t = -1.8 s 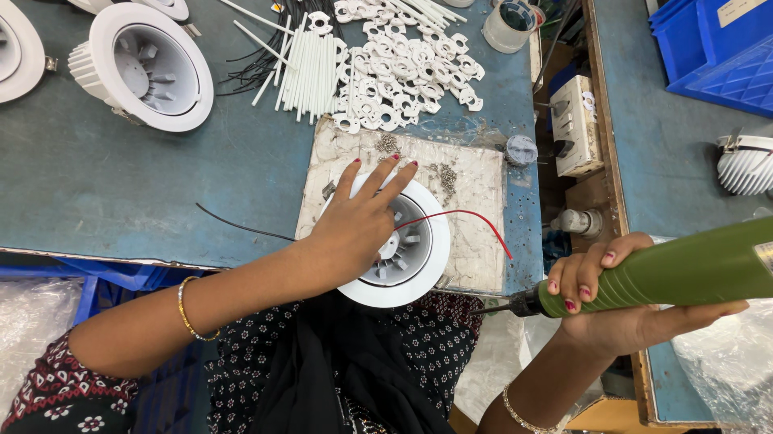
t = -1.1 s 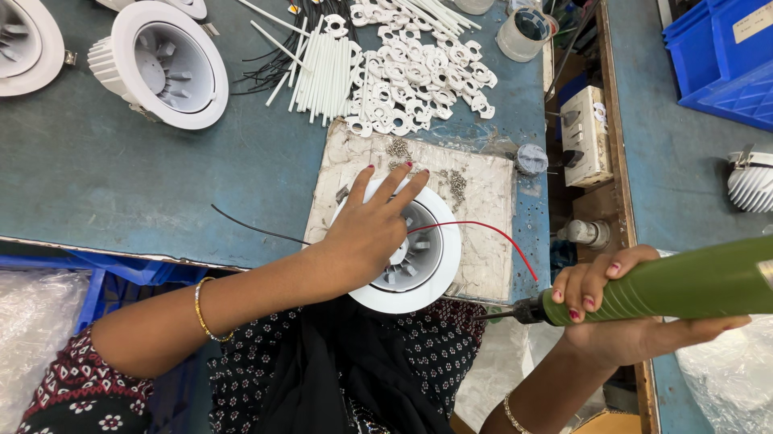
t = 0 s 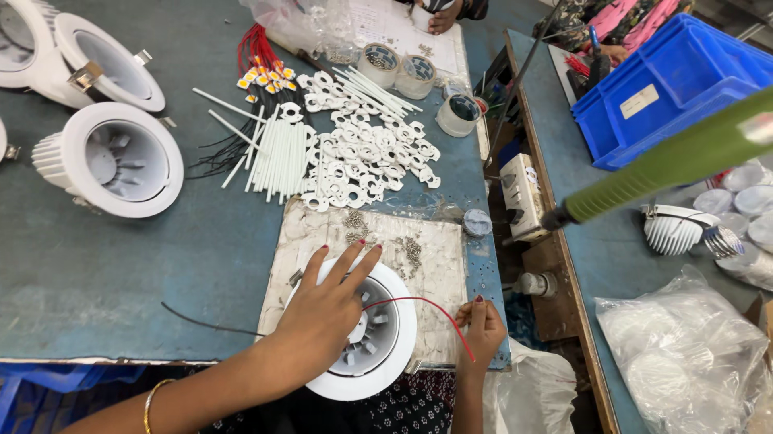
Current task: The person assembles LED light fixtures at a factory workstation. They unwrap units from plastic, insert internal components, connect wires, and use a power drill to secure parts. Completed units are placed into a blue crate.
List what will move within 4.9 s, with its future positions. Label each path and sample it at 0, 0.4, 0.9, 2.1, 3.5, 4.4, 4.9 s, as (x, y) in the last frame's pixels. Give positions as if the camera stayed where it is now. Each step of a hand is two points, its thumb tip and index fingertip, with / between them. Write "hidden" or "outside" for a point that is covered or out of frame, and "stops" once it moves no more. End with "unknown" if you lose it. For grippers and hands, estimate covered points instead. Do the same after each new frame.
double tape-roll screw container: (397, 70) (397, 70) (397, 70) (397, 70) outside (263, 125) (266, 128)
left hand: (342, 335)/(345, 318) (375, 346)/(380, 286) (303, 127)/(307, 132) (325, 148)/(322, 156) (326, 148)/(325, 156) (295, 135)/(347, 128) (294, 136)/(354, 134)
right hand: (479, 300)/(462, 312) (477, 299)/(461, 310) (466, 290)/(457, 305) (374, 58)/(373, 44) (383, 52)/(387, 40) (321, 193)/(319, 181) (344, 156)/(336, 142)

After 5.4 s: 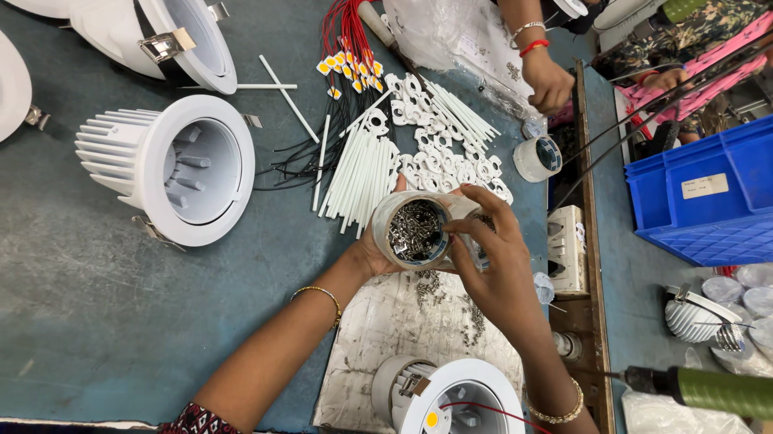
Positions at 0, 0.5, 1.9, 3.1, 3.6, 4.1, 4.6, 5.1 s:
left hand: (397, 176)/(456, 198) (400, 176)/(453, 206) (405, 179)/(455, 206) (402, 175)/(465, 196) (405, 179)/(458, 205) (407, 180)/(452, 208) stops
right hand: (451, 242)/(448, 229) (454, 250)/(440, 243) (471, 252)/(441, 233) (473, 246)/(455, 245) (460, 249)/(446, 247) (429, 245)/(430, 234) (426, 237)/(431, 224) (433, 243)/(432, 230)

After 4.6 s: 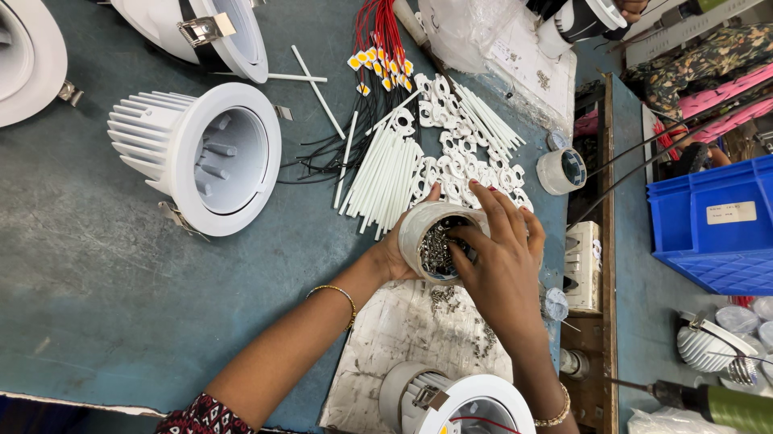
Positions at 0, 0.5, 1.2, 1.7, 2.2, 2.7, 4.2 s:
left hand: (431, 187)/(476, 220) (433, 188)/(474, 224) (434, 184)/(489, 219) (432, 183)/(493, 211) (430, 185)/(490, 211) (436, 186)/(492, 218) (439, 188)/(495, 218)
right hand: (450, 247)/(456, 234) (457, 254)/(457, 241) (451, 276)/(449, 262) (440, 283)/(443, 271) (438, 276)/(442, 266) (445, 278)/(445, 268) (429, 281)/(440, 269)

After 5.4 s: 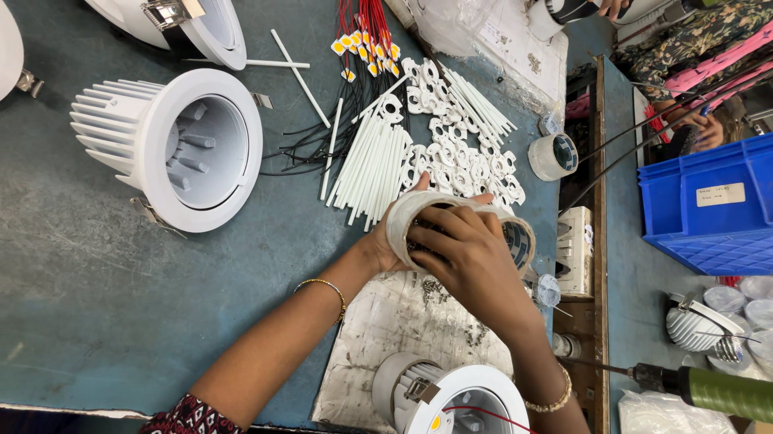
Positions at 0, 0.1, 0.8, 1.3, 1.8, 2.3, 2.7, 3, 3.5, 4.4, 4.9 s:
left hand: (424, 172)/(490, 205) (417, 169)/(483, 199) (412, 165)/(482, 194) (416, 169)/(485, 199) (417, 168)/(485, 198) (415, 169)/(485, 197) (415, 170)/(485, 199) (417, 170)/(484, 199) (417, 171)/(484, 199) (419, 177)/(459, 212) (416, 176)/(456, 212)
right hand: (412, 259)/(411, 231) (416, 255)/(413, 229) (455, 238)/(449, 219) (428, 229)/(430, 221) (418, 235)/(422, 216) (454, 228)/(455, 217) (448, 233)/(447, 222) (456, 230)/(454, 217) (459, 231)/(457, 216) (443, 251)/(442, 239) (442, 244)/(447, 233)

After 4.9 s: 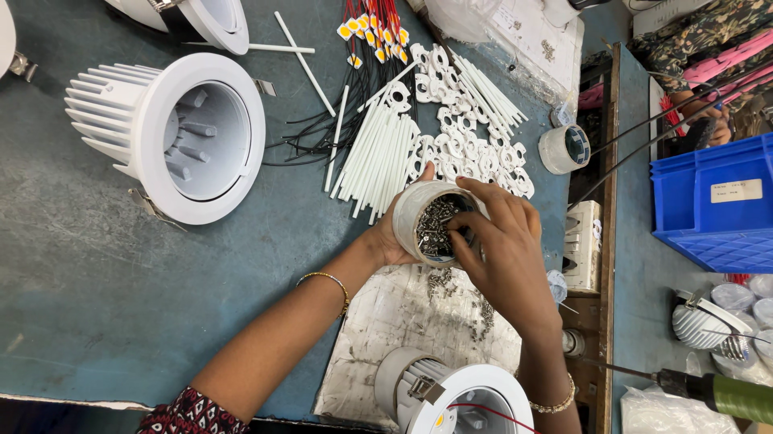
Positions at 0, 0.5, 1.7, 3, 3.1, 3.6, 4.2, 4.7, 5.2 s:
double tape-roll screw container: (463, 225) (462, 225) (458, 229) (457, 232) (457, 231) (457, 230) (456, 230) (441, 227) (438, 229)
pinch of small screws: hidden hidden hidden hidden hidden (416, 234) (429, 247) (478, 307) (474, 313)
left hand: (426, 164)/(467, 203) (425, 157)/(495, 191) (428, 162)/(491, 193) (428, 160)/(498, 196) (427, 160)/(499, 197) (425, 160)/(496, 196) (426, 161)/(496, 197) (417, 165)/(481, 191) (418, 163)/(483, 190)
right hand: (451, 236)/(457, 225) (483, 221)/(493, 214) (512, 220)/(501, 205) (452, 248)/(447, 232) (439, 252)/(435, 234) (422, 243)/(423, 229) (438, 252)/(437, 245) (473, 313)/(474, 305) (480, 316)/(469, 301)

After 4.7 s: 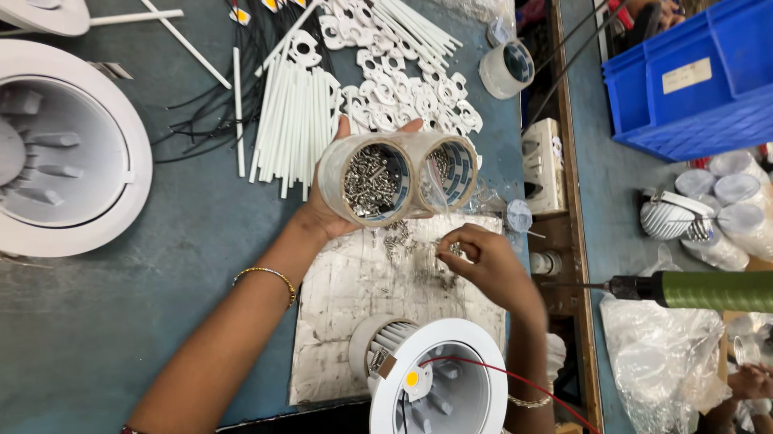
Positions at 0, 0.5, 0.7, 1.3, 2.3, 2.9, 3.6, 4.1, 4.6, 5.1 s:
green electric screwdriver: (700, 291) (700, 291) (700, 291) (700, 291) (700, 291) (700, 291) (700, 291) (700, 291) outside outside
double tape-roll screw container: (399, 177) (397, 179) (398, 178) (397, 166) (464, 12) (476, 55) stops
left hand: (340, 116)/(420, 130) (339, 114)/(421, 128) (339, 114)/(420, 127) (336, 113)/(410, 121) (369, 119)/(431, 147) (427, 251)/(425, 249) (424, 283)/(426, 276) (438, 253)/(439, 245) outside outside
right hand: (441, 260)/(442, 251) (449, 261)/(435, 248) (459, 236)/(451, 226) (461, 158)/(446, 161) (495, 11)/(487, 12) (504, 314)/(498, 303) (515, 317)/(509, 310) (521, 323)/(512, 316) outside outside

